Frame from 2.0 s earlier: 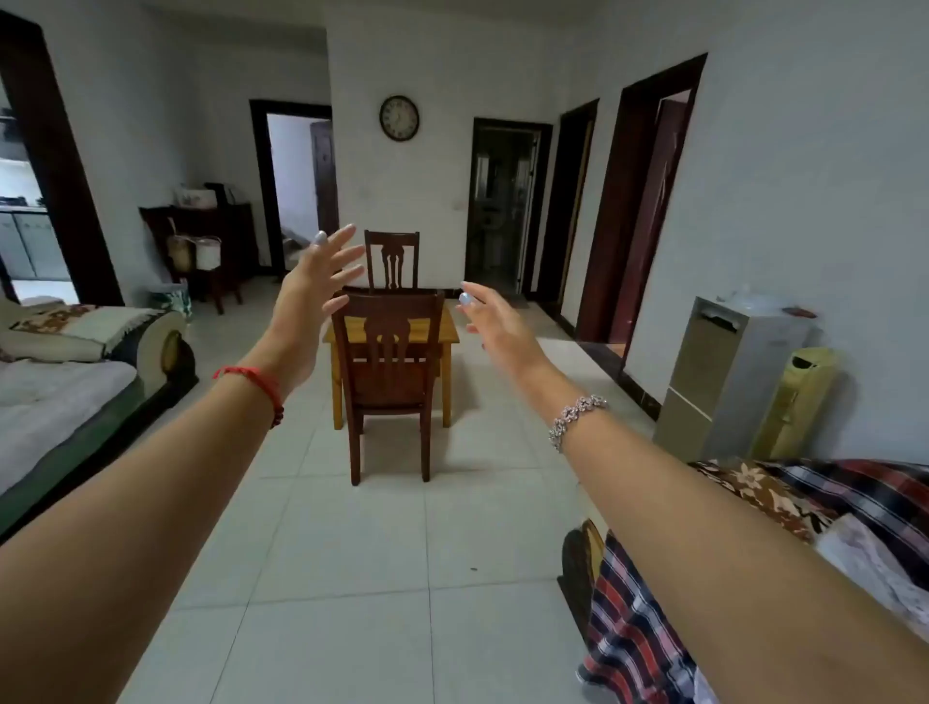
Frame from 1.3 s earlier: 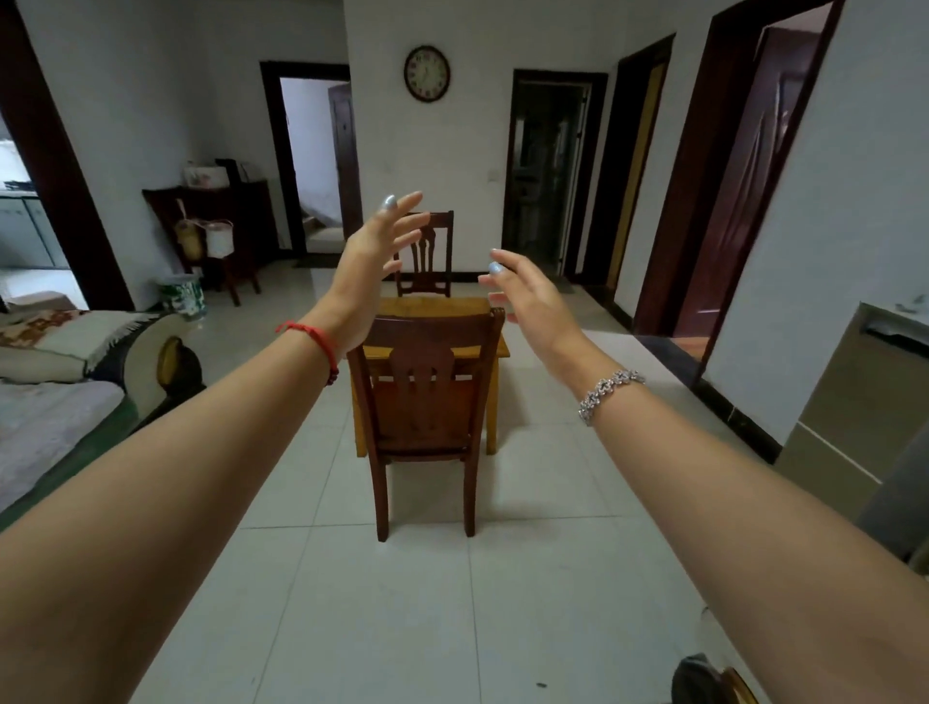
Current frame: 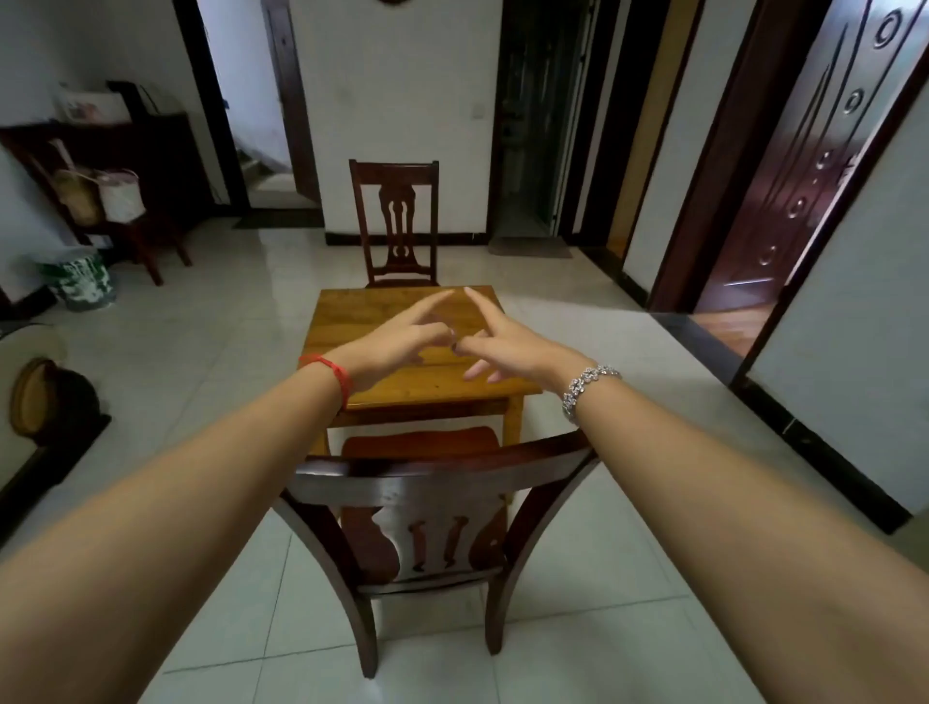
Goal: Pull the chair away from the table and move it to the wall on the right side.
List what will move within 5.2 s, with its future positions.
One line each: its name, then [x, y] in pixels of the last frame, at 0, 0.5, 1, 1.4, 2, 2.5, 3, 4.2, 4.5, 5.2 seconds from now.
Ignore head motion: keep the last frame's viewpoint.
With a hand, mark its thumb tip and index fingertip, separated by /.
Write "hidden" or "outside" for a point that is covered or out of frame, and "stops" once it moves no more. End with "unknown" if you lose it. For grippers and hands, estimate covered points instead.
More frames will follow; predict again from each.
dark red wooden chair: [433, 530] [428, 527] [427, 525] [431, 528] [440, 560] [450, 593] [451, 608] outside [617, 702] [650, 586]
left hand: [459, 331]/[458, 291] [445, 496]/[452, 457] [380, 498]/[391, 477] [387, 496]/[396, 476] [398, 544]/[403, 520] [417, 607]/[423, 573] [421, 623]/[424, 590] outside outside/[869, 623] [874, 498]/[831, 450]
right hand: [447, 339]/[464, 285] [468, 490]/[461, 418] [494, 484]/[470, 448] [503, 482]/[482, 452] [527, 525]/[501, 487] [558, 582]/[525, 542] [565, 605]/[543, 567] outside [912, 559]/[853, 562] [840, 425]/[818, 421]

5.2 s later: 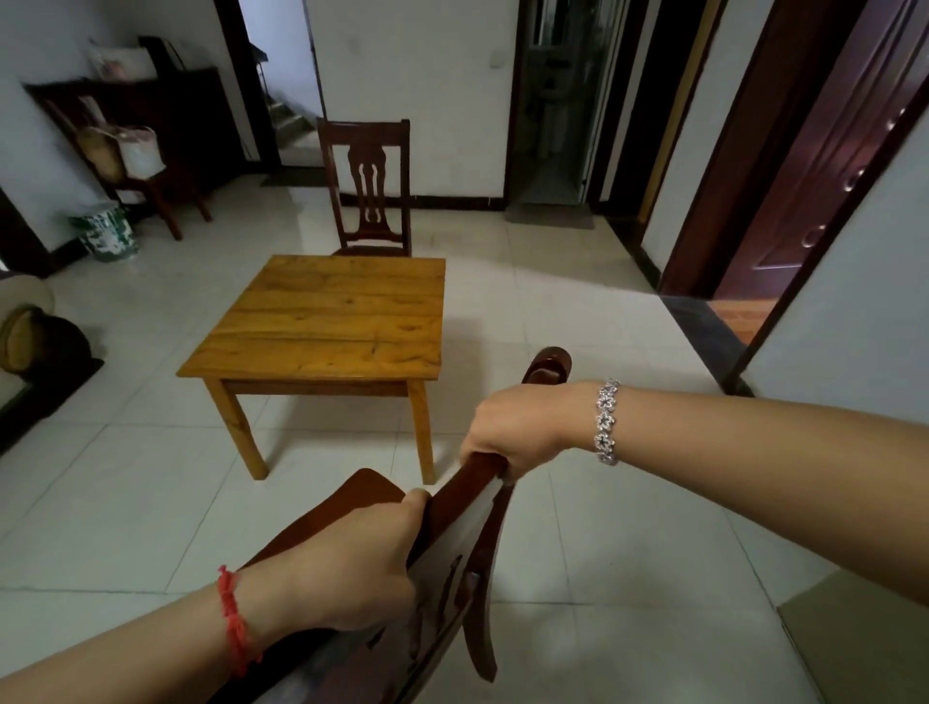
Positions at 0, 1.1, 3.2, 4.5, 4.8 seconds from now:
dark red wooden chair: [414, 602] [661, 468] [758, 300] hidden [784, 277]
left hand: [424, 577]/[443, 507] [724, 378]/[701, 360] [851, 262]/[822, 243] unknown
right hand: [498, 475]/[481, 467] [694, 334]/[682, 340] [818, 238]/[793, 244] unknown

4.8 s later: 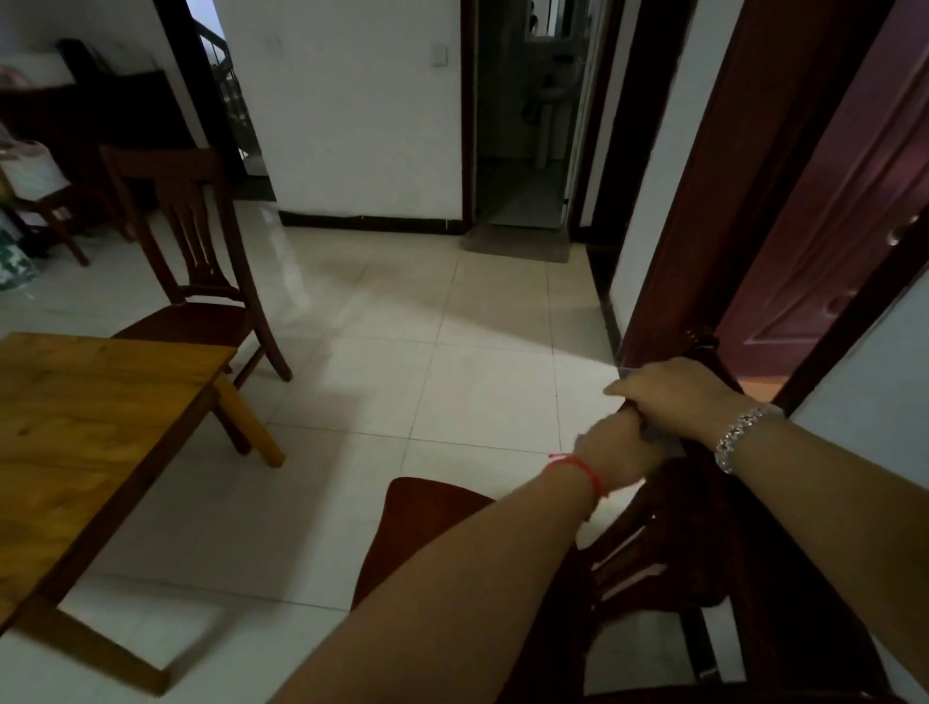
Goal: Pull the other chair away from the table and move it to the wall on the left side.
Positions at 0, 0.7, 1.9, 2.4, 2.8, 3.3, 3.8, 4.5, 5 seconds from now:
dark red wooden chair: [584, 592] [529, 591] stops
dark red wooden chair: [203, 287] [203, 287] [203, 287] [203, 287] [203, 287] [198, 288] [200, 292] [235, 287] [284, 290]
left hand: [665, 435]/[651, 422] outside/[27, 112] [142, 82]/[145, 75] [149, 105]/[135, 100] [170, 128]/[153, 129] [197, 158]/[185, 168] [198, 165]/[189, 172] [241, 164]/[232, 170] [302, 174]/[290, 179]
right hand: [640, 400]/[604, 386] [185, 169]/[175, 154] [188, 73]/[177, 70] [162, 100]/[149, 96] [160, 115]/[144, 115] [156, 140]/[136, 142] [185, 167]/[185, 164] [233, 162]/[232, 157] [299, 167]/[298, 161]

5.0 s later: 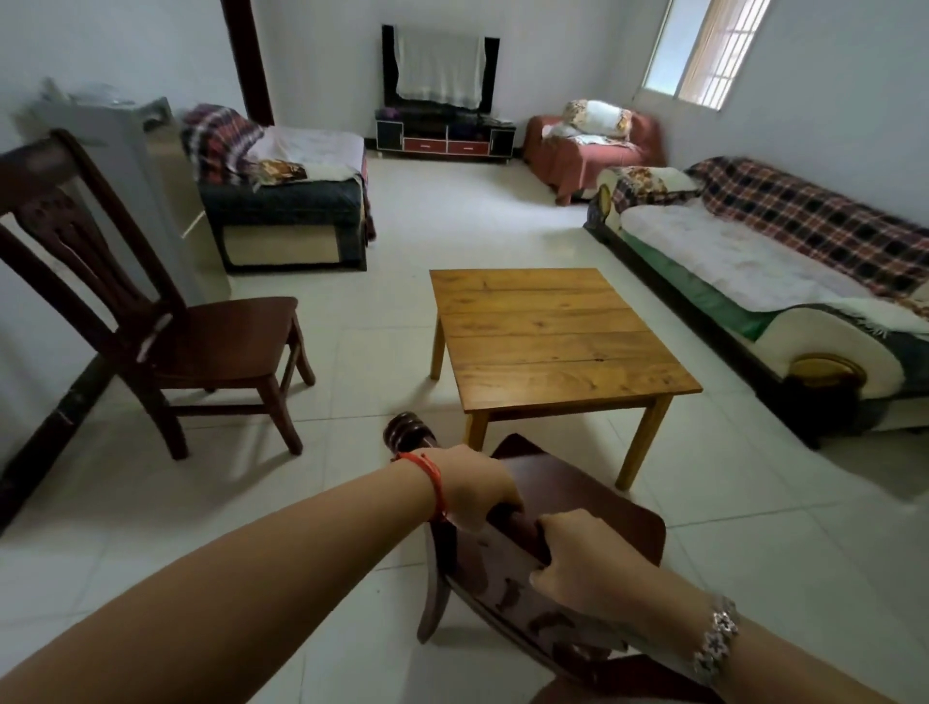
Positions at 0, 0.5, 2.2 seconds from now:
dark red wooden chair: [530, 581] [426, 556] [134, 425]
left hand: [479, 519]/[512, 513] [255, 410]/[298, 424] outside
right hand: [523, 563]/[529, 560] [258, 462]/[265, 462] outside

